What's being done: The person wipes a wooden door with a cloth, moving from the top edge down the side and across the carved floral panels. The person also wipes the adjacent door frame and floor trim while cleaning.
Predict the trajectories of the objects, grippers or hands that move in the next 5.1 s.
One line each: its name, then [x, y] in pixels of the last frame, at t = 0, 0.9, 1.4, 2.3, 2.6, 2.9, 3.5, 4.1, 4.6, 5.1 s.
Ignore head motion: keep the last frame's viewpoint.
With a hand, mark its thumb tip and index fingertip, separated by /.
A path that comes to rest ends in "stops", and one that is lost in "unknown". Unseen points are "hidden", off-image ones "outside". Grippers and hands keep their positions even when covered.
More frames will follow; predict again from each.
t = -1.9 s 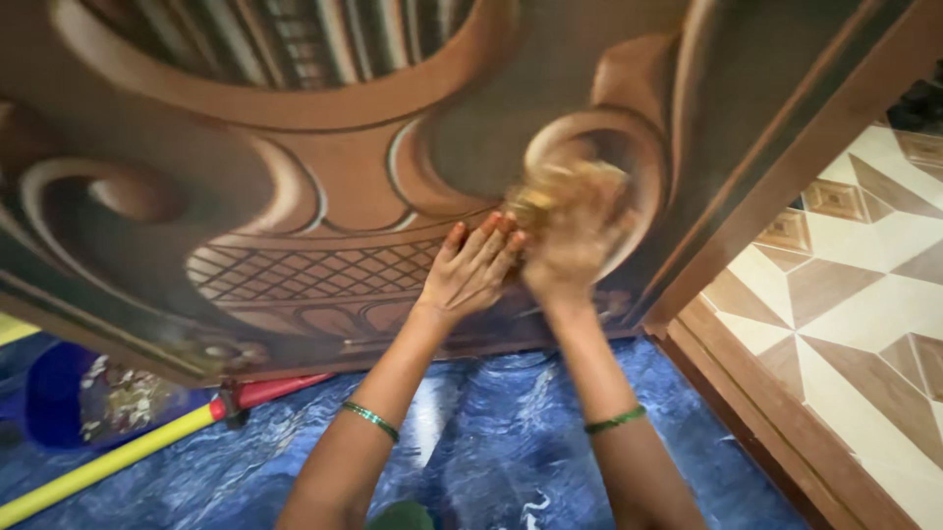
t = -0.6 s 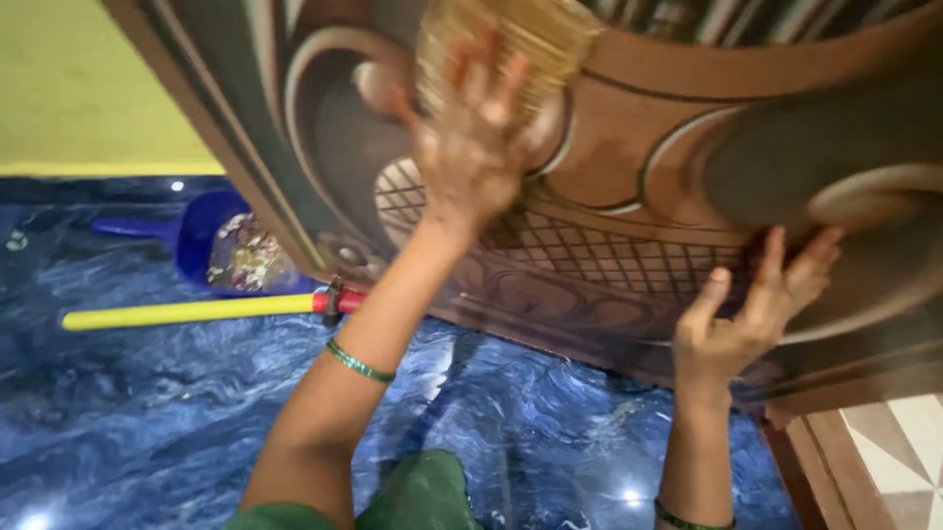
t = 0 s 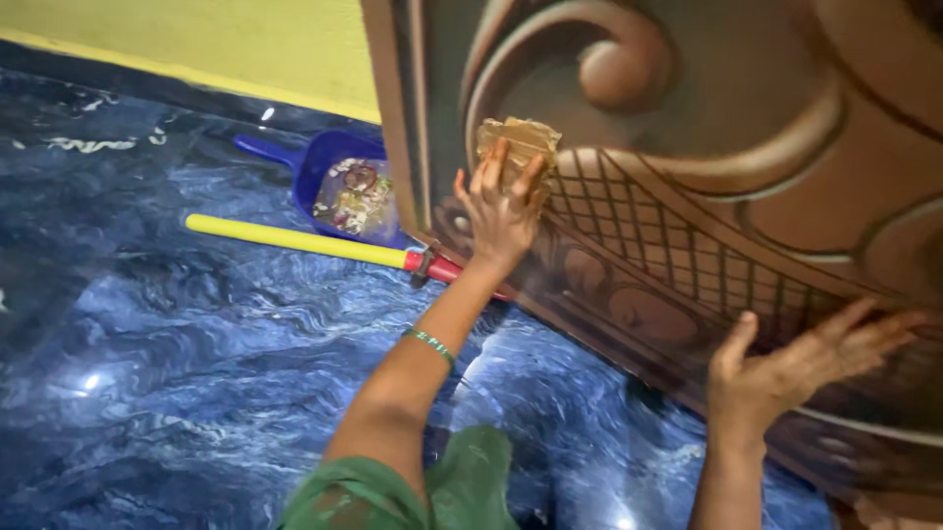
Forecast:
tan wiping cloth: [517, 147] [404, 69] [423, 94] [859, 192] [871, 152] outside outside outside outside hidden
left hand: [531, 162]/[524, 132] [442, 95]/[409, 72] [457, 94]/[425, 80] [801, 213]/[827, 200] [831, 195]/[876, 185] [906, 218]/outside outside outside outside outside
right hand: [751, 311]/[870, 309] [708, 306]/[805, 294] [706, 298]/[828, 297] [797, 328]/[859, 288] [926, 357]/outside outside outside outside outside unknown

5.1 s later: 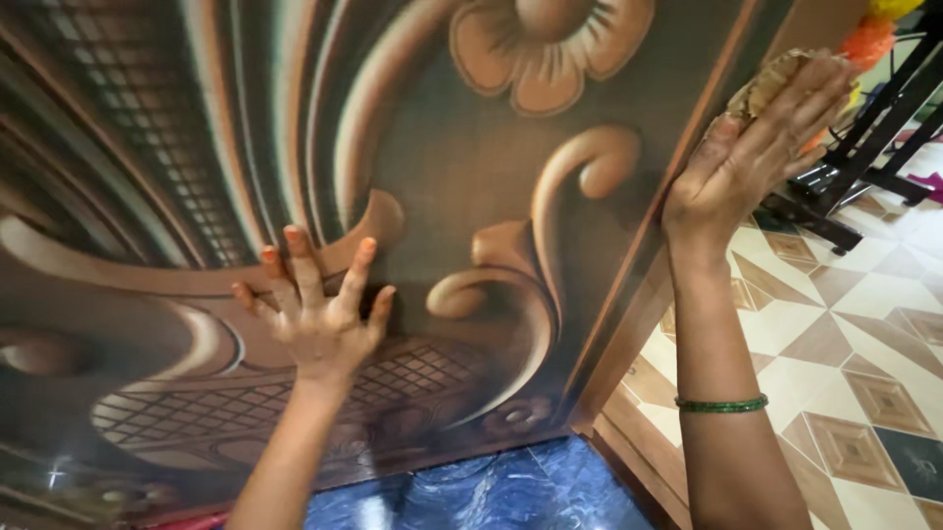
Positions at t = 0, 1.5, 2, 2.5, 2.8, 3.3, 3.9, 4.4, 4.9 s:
tan wiping cloth: [788, 91] hidden outside outside outside [101, 193] [545, 98] hidden hidden
left hand: [388, 284]/[365, 236] [262, 288]/[184, 249] [245, 306]/[116, 280] outside outside [215, 326]/[175, 282] [313, 313]/[263, 266] unknown
right hand: [717, 121]/[795, 69] [552, 56]/[574, 7] [48, 165]/[37, 136] outside outside [583, 80]/[597, 42] [613, 69]/[698, 2] unknown

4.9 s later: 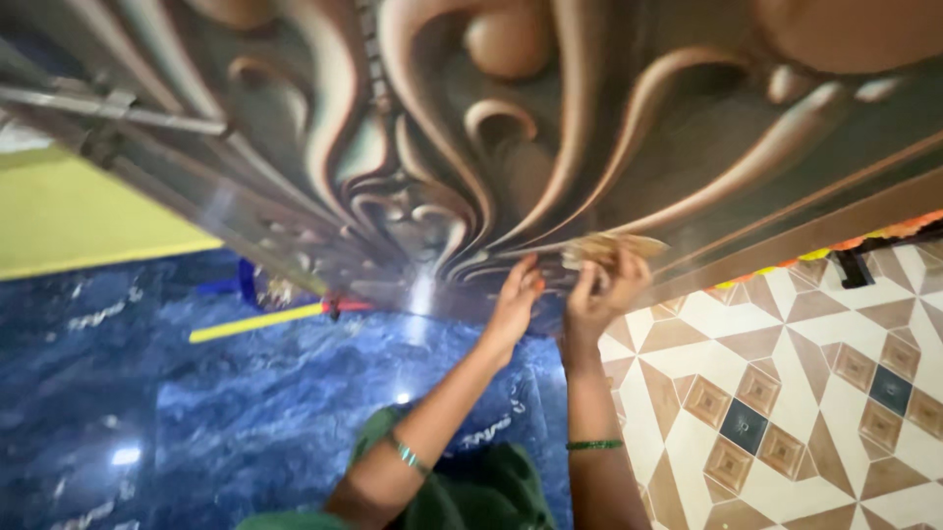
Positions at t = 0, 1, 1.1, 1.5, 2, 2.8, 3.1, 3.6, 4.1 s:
tan wiping cloth: [611, 250] [206, 287] [171, 285] [276, 290] [310, 273] [538, 265] [605, 260] [731, 268] [794, 196]
left hand: [541, 285]/[541, 259] [213, 289]/[252, 273] [182, 291]/[222, 272] [292, 320]/[275, 279] [340, 318]/[309, 268] [519, 308]/[537, 264] [566, 300]/[598, 262] [688, 307]/[722, 276] [740, 246]/[779, 206]
right hand: [585, 265]/[614, 243] [224, 328]/[181, 282] [198, 328]/[154, 282] [260, 333]/[252, 286] [332, 318]/[339, 277] [536, 276]/[576, 271] [607, 273]/[642, 271] [730, 286]/[767, 284] [798, 216]/[853, 200]

